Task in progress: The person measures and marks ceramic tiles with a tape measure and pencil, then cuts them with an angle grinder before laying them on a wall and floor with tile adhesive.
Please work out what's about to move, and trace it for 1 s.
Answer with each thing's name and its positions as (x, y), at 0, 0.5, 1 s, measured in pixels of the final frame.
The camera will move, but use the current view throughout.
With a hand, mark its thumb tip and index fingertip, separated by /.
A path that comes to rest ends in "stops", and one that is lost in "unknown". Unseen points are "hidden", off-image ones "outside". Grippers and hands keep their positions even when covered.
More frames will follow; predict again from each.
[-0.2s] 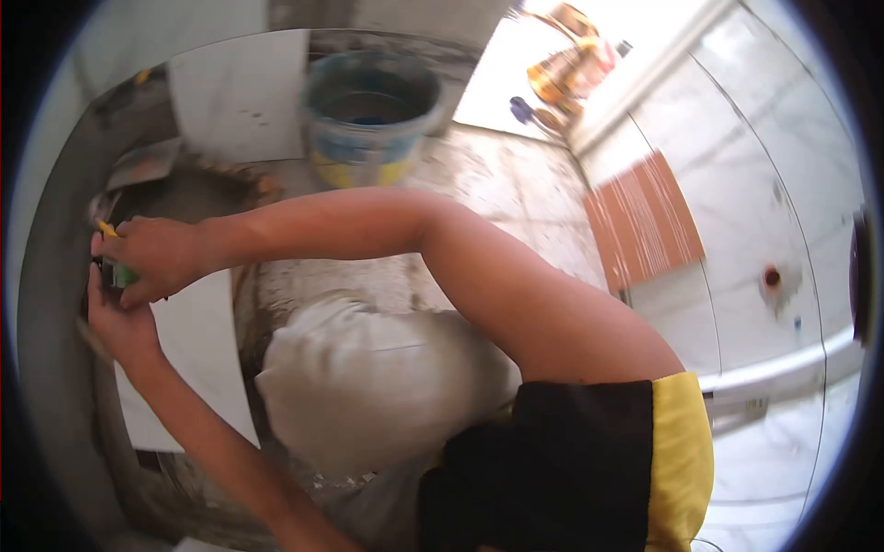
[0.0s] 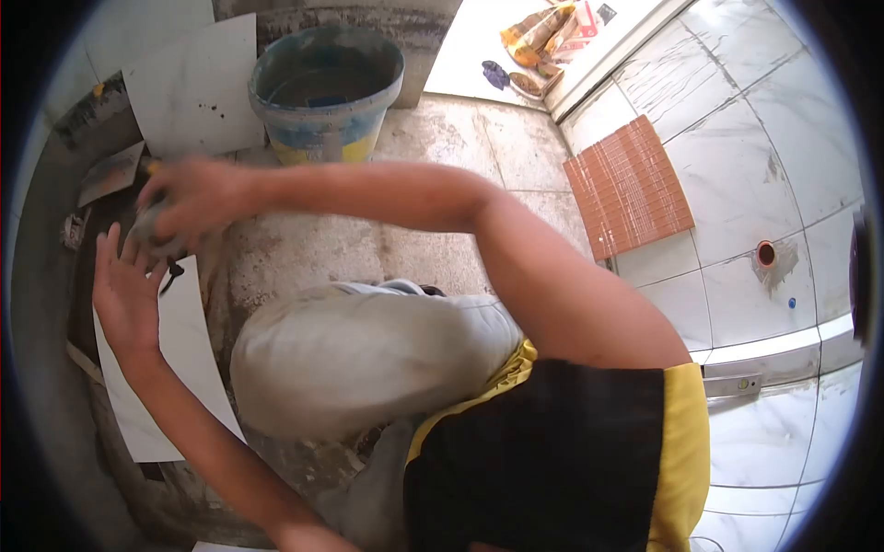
green tape measure: (156, 232) (372, 230) (284, 250)
left hand: (99, 248)/(121, 223) (149, 198)/(155, 196) (222, 471)/(206, 469)
right hand: (167, 239)/(151, 209) (364, 217)/(366, 221) (282, 257)/(276, 251)

